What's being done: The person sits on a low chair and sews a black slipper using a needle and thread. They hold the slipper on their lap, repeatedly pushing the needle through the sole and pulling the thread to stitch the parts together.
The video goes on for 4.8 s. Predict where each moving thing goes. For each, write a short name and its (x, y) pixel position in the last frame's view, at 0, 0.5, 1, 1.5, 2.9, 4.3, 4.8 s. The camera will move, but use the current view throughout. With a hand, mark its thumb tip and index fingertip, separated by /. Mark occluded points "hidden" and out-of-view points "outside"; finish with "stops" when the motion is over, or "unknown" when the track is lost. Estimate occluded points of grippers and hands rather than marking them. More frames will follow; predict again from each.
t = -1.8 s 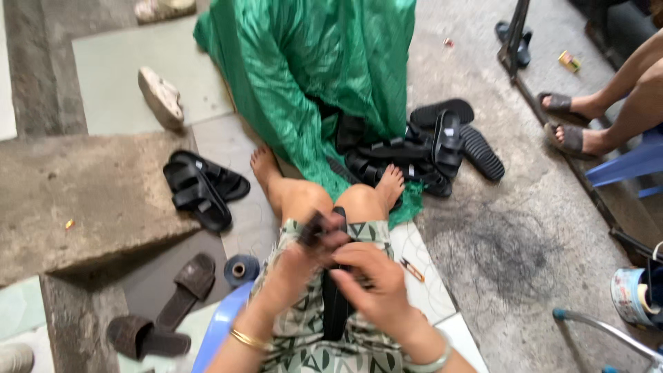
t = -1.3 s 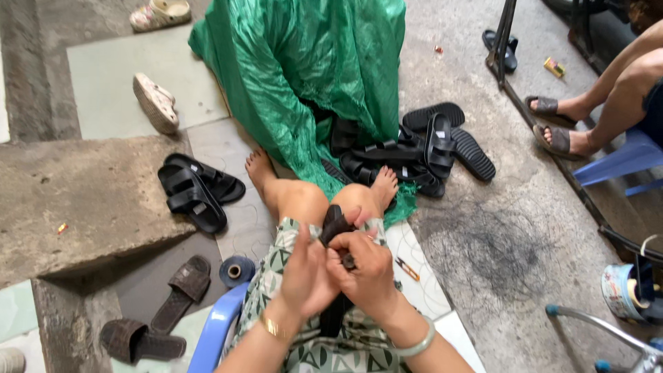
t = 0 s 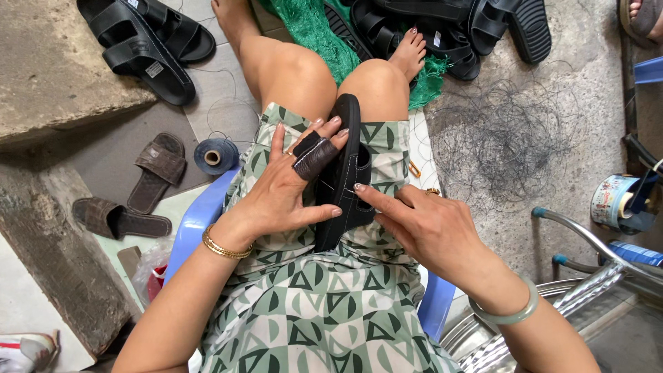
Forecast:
wooden-handled stitching awl: (399, 201) (396, 198) (390, 189) (363, 187) hidden hidden (432, 182)
thin sewing thread: hidden hidden hidden hidden (364, 196) (350, 159) (347, 168)
left hand: (344, 215)/(347, 138) (343, 215)/(345, 136) (348, 210)/(353, 134) (349, 211)/(348, 138) (341, 205)/(340, 179) outside (214, 47)/(201, 52)
right hand: (380, 214)/(360, 191) (382, 210)/(359, 189) (377, 202)/(366, 181) (363, 199)/(369, 187) (410, 248)/(407, 248) (380, 202)/(388, 208) (409, 186)/(411, 173)

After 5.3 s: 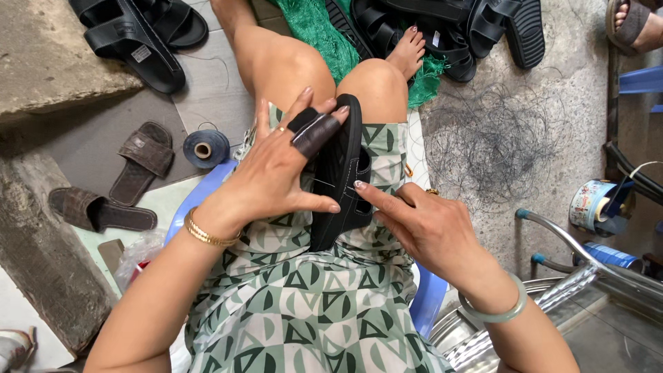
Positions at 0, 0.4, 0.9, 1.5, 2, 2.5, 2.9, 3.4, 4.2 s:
black slipper: (340, 174) (340, 172) (337, 175) (344, 176) (340, 174) (343, 174) (351, 166) (346, 172) (343, 175)
wooden-handled stitching awl: (396, 197) (393, 194) (360, 196) (405, 217) (363, 193) (361, 199) (357, 191) (441, 207) (447, 233)
thin sewing thread: (325, 183) (325, 183) (325, 183) (327, 183) (329, 183) (332, 187) (348, 189) (388, 207) (363, 204)
left hand: (338, 215)/(343, 112) (344, 210)/(354, 105) (346, 211)/(346, 114) (326, 227)/(321, 226) (312, 196)/(321, 178) (324, 199)/(324, 149) (355, 208)/(347, 155) (344, 202)/(335, 157) (316, 233)/(312, 197)
right hand: (382, 213)/(366, 186) (395, 211)/(365, 180) (365, 220)/(369, 203) (398, 223)/(406, 190) (359, 206)/(357, 173) (363, 206)/(357, 176) (401, 219)/(376, 183) (456, 233)/(437, 208) (409, 242)/(420, 244)

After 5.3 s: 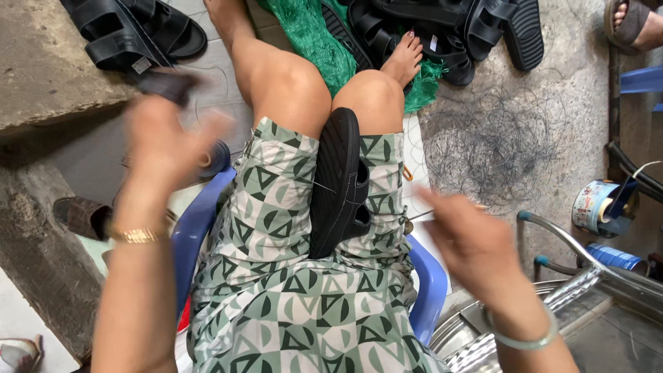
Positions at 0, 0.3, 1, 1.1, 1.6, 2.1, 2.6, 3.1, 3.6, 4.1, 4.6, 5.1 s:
wooden-handled stitching awl: (425, 214) (371, 206) (363, 195) (361, 195) (367, 201) (364, 202) (397, 201) (428, 201) (457, 234) (425, 219) (397, 206) (371, 194)
thin sewing thread: (325, 188) (320, 179) (320, 179) (320, 179) (330, 197) (329, 198) (344, 201) (358, 204) (357, 206) (340, 170) (329, 182) (323, 179)
left hand: (231, 122)/(199, 102) (340, 220)/(345, 115) (346, 213)/(353, 112) (346, 213)/(353, 111) (316, 220)/(315, 192) (316, 210)/(322, 166) (347, 209)/(335, 142) (322, 224)/(331, 211) (306, 241)/(301, 234) outside (278, 131)/(247, 104) (342, 214)/(347, 109)
right hand: (434, 220)/(426, 186) (383, 222)/(364, 192) (374, 206)/(361, 186) (366, 205)/(359, 187) (369, 204)/(375, 194) (366, 208)/(361, 178) (391, 214)/(369, 180) (403, 211)/(396, 210) (425, 242)/(426, 243) (471, 240)/(475, 263) (411, 213)/(393, 183) (391, 209)/(365, 181)

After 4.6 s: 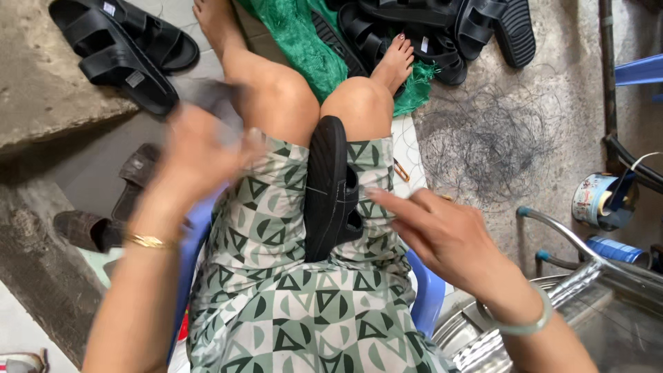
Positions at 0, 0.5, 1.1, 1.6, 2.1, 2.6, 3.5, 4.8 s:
wooden-handled stitching awl: (382, 214) (358, 203) (360, 201) (348, 196) (351, 200) (346, 196) hidden (520, 268)
thin sewing thread: (319, 191) (312, 189) (312, 189) (312, 189) (312, 189) hidden hidden (433, 234)
left hand: (265, 143)/(234, 118) (331, 223)/(330, 121) (330, 222)/(330, 121) (340, 218)/(334, 119) (331, 213)/(317, 135) (302, 208)/(314, 190) (341, 215)/(324, 161) (271, 17)/outside
right hand: (399, 220)/(378, 192) (378, 217)/(351, 190) (382, 217)/(351, 190) (370, 207)/(353, 186) (351, 214)/(355, 191) (363, 211)/(348, 177) (446, 225)/(425, 191) (502, 265)/(511, 271)

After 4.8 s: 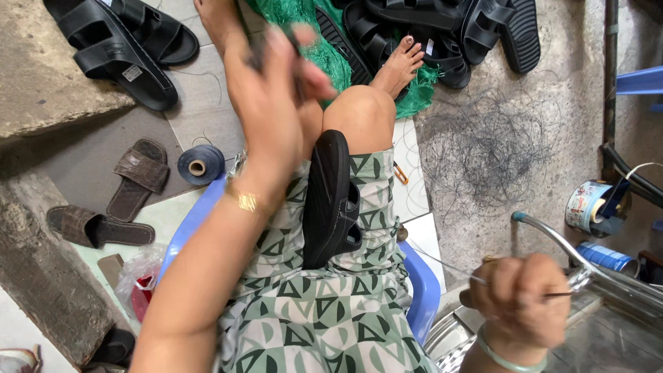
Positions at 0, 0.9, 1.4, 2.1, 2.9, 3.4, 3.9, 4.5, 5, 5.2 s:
wooden-handled stitching awl: (523, 296) (367, 210) (369, 206) (358, 208) (360, 210) (363, 213) (367, 216) (539, 263) (459, 233) (432, 223)
thin sewing thread: (440, 263) (321, 197) (321, 197) (321, 197) (330, 205) (342, 207) (349, 210) (349, 204) (326, 188) (322, 191)
left hand: (284, 36)/(238, 2) (338, 234)/(340, 134) (342, 235)/(343, 134) (346, 234)/(343, 140) (331, 219)/(324, 170) (316, 225)/(321, 223) (341, 247)/(317, 229) (273, 24)/(242, 3) (193, 101)/(192, 115) (293, 183)/(276, 112)
right hand: (505, 292)/(514, 299) (385, 227)/(361, 197) (389, 224)/(363, 190) (367, 216)/(353, 183) (368, 222)/(356, 191) (404, 252)/(423, 266) (366, 213)/(364, 215) (510, 268)/(514, 275) (478, 203)/(475, 173) (397, 221)/(375, 191)

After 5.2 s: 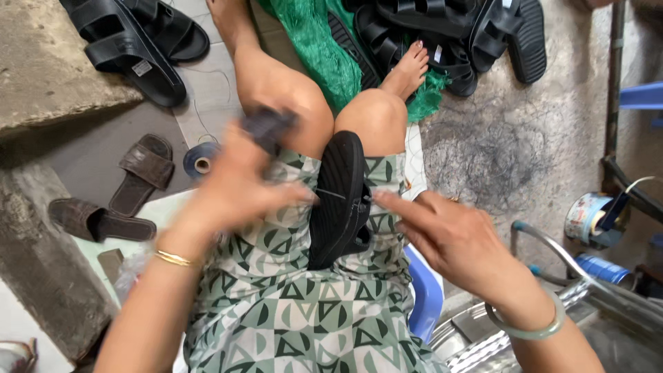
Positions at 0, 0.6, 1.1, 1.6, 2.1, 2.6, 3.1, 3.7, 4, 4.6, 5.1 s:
wooden-handled stitching awl: (441, 228) (371, 200) (407, 209) (391, 206) (377, 202) (374, 207) (377, 210) (382, 214) (499, 84) (359, 99) (413, 65)
thin sewing thread: (330, 193) (330, 193) hidden hidden hidden (341, 200) (354, 204) (344, 203) (409, 141) (348, 180) (360, 158)
left hand: (303, 183)/(287, 111) (345, 230)/(349, 130) (353, 228)/(355, 134) (354, 227)/(354, 134) (332, 268)/(330, 263) (328, 208)/(335, 186) (343, 216)/(339, 190) (327, 223)/(319, 218) (342, 307)/(331, 294) (342, 303)/(327, 316) (284, 262)/(283, 264)
right hand: (404, 225)/(385, 194) (403, 221)/(372, 195) (415, 219)/(361, 181) (375, 205)/(356, 179) (382, 214)/(373, 185) (378, 216)/(367, 189) (437, 275)/(424, 258) (374, 209)/(379, 208) (463, 65)/(466, 91) (344, 35)/(348, 60) (383, 57)/(386, 59)

